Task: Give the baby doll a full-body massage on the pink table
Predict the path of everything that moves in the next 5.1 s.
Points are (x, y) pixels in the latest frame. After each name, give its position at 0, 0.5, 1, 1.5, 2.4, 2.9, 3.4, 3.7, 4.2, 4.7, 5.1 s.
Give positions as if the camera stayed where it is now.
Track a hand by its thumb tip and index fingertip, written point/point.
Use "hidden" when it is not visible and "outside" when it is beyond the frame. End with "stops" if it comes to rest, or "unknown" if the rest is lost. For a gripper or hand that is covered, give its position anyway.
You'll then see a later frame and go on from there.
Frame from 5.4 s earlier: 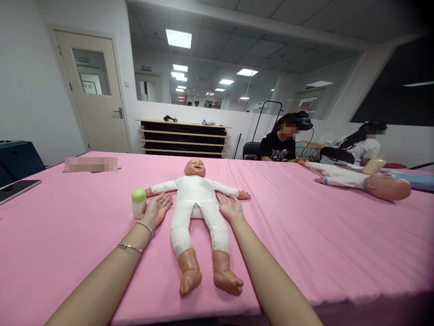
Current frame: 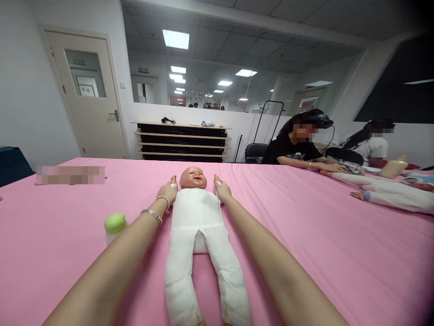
left hand: (177, 179)/(173, 183) (165, 205)/(165, 193) (172, 191)/(160, 175) (177, 181)/(170, 179) (169, 198)/(166, 185) (178, 181)/(175, 190) (150, 196)/(134, 202) (159, 194)/(139, 187) (175, 200)/(183, 186) (155, 195)/(136, 195) (171, 196)/(170, 179)
right hand: (216, 180)/(214, 184) (227, 213)/(220, 203) (224, 192)/(233, 177) (213, 182)/(215, 181) (229, 194)/(233, 178) (214, 184)/(216, 183) unknown

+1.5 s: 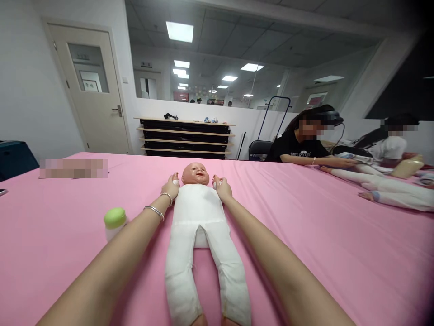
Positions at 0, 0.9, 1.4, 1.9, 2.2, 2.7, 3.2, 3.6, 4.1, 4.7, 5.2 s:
left hand: (179, 178)/(173, 176) (170, 195)/(167, 181) (180, 177)/(178, 186) (152, 193)/(137, 198) (161, 190)/(141, 183) (177, 197)/(185, 183) (157, 192)/(138, 191) (173, 193)/(172, 176) (175, 195)/(183, 182) (161, 190)/(142, 183) (172, 196)/(182, 182)
right hand: (216, 179)/(218, 179) (232, 192)/(236, 175) (217, 182)/(219, 180) unknown

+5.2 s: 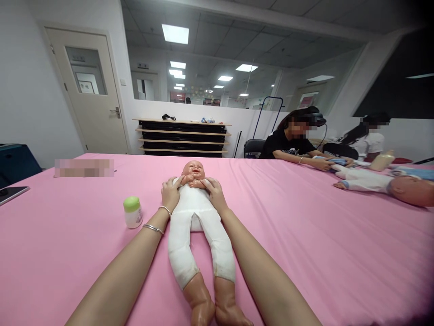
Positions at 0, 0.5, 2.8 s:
left hand: (175, 188)/(183, 177) (165, 183)/(148, 176) (161, 184)/(146, 182)
right hand: (205, 187)/(199, 182) (229, 185)/(235, 177) (235, 186)/(239, 182)

